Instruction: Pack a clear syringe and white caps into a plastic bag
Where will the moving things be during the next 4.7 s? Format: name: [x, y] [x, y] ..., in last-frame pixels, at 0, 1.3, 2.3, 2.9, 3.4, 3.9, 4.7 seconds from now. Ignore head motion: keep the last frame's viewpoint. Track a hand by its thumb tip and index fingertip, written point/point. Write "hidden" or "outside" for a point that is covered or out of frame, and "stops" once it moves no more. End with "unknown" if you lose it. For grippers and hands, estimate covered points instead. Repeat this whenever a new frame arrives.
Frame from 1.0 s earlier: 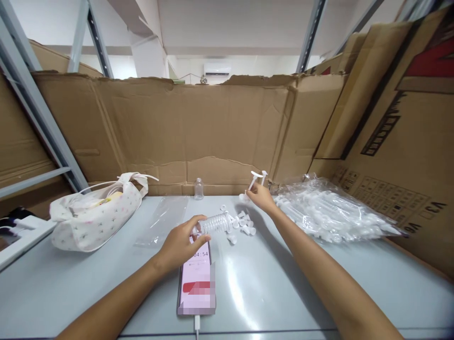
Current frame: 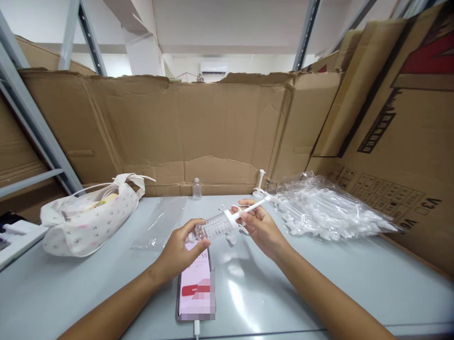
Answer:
clear syringe barrel: [214, 226] [205, 216] [218, 212] [226, 201] [223, 209] [223, 218] [216, 257]
white syringe plunger: [248, 209] [236, 200] [248, 209] [253, 203] [253, 210] [250, 209] [232, 233]
clear plastic bag: [160, 225] [160, 225] [164, 228] [146, 250] [121, 280] [154, 260] [216, 278]
left hand: [209, 238]/[208, 225] [198, 228]/[197, 212] [159, 249]/[167, 231] unknown
right hand: [241, 213]/[242, 204] [242, 209]/[233, 206] [245, 207]/[244, 217] [254, 203]/[250, 211] [253, 208]/[248, 215] [250, 208]/[248, 217] [229, 247]/[234, 230]

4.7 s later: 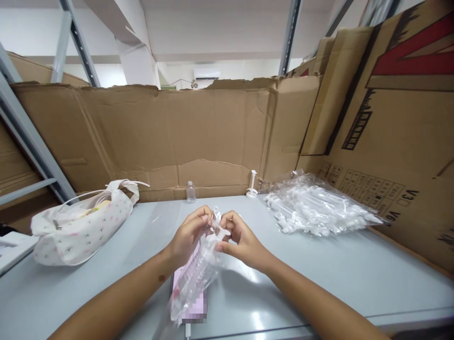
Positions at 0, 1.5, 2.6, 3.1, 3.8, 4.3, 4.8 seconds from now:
clear syringe barrel: [204, 257] [220, 250] [258, 200] [254, 204] [249, 208] [241, 235] [242, 245]
white syringe plunger: [219, 232] [216, 211] [264, 178] [257, 180] [247, 185] [224, 216] [217, 231]
clear plastic bag: [195, 274] [213, 226] [256, 181] [249, 185] [241, 196] [230, 232] [234, 252]
left hand: [211, 217]/[209, 226] [176, 171]/[180, 168] [214, 227]/[216, 220] [222, 231]/[222, 223] [213, 219]/[215, 221] [193, 195]/[191, 198] [190, 225]/[199, 216]
right hand: [215, 246]/[222, 230] [224, 251]/[210, 237] [256, 191]/[258, 184] [250, 194]/[253, 188] [246, 199]/[246, 194] [236, 227]/[230, 225] [233, 248]/[223, 239]

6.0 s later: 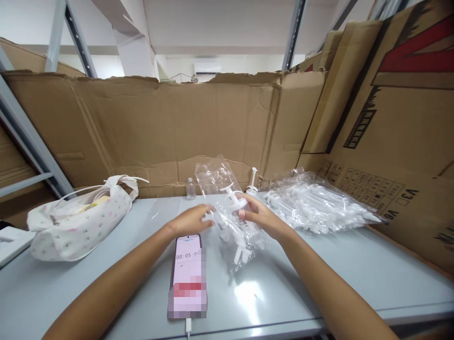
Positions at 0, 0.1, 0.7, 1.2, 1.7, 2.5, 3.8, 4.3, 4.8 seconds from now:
clear syringe barrel: [245, 217] [246, 216] [258, 205] [256, 206] [257, 205] [237, 246] [232, 246] [236, 258] [245, 278]
white syringe plunger: [231, 195] [233, 193] [252, 178] [249, 180] [251, 181] [214, 227] [225, 217] [232, 227] [240, 240]
clear plastic bag: [228, 212] [230, 210] [246, 194] [244, 196] [246, 196] [224, 249] [221, 239] [227, 247] [233, 267]
bunch of white caps: [240, 247] [240, 246] [244, 230] [243, 228] [243, 227] [241, 281] [215, 269] [218, 281] [222, 300]
left hand: [215, 222]/[216, 214] [223, 241]/[228, 234] [247, 248]/[246, 232] [242, 237]/[250, 240] [216, 217]/[213, 227] [194, 181]/[194, 189] [214, 250]/[217, 233] [220, 260]/[224, 243] [223, 271]/[231, 253]
right hand: [238, 212]/[231, 200] [239, 209]/[233, 197] [254, 191]/[251, 189] [252, 193]/[249, 190] [251, 194]/[250, 192] [223, 242]/[213, 229] [234, 207]/[226, 199] [232, 209]/[229, 198] [247, 194]/[243, 192]

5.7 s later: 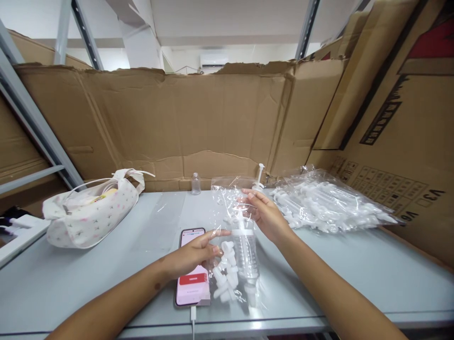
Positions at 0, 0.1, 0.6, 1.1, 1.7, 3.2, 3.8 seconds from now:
clear syringe barrel: [246, 255] [247, 256] [248, 260] [252, 297] [252, 284] [258, 275] [242, 242]
white syringe plunger: [240, 221] [241, 222] [243, 228] [231, 256] [236, 248] [238, 244] [224, 220]
clear plastic bag: [236, 244] [236, 245] [237, 249] [239, 278] [241, 275] [248, 275] [236, 240]
bunch of white caps: [226, 274] [226, 275] [228, 280] [238, 313] [238, 311] [251, 306] [236, 265]
left hand: [225, 249]/[230, 235] [225, 249]/[230, 235] [228, 257]/[233, 239] [205, 215]/[205, 210] [200, 219]/[202, 226] [230, 214]/[224, 226] [218, 194]/[215, 196]
right hand: [248, 193]/[244, 191] [250, 192]/[244, 190] [250, 193]/[247, 190] [233, 210]/[226, 210] [240, 209]/[238, 211] [238, 204]/[239, 217] [238, 231]/[229, 224]

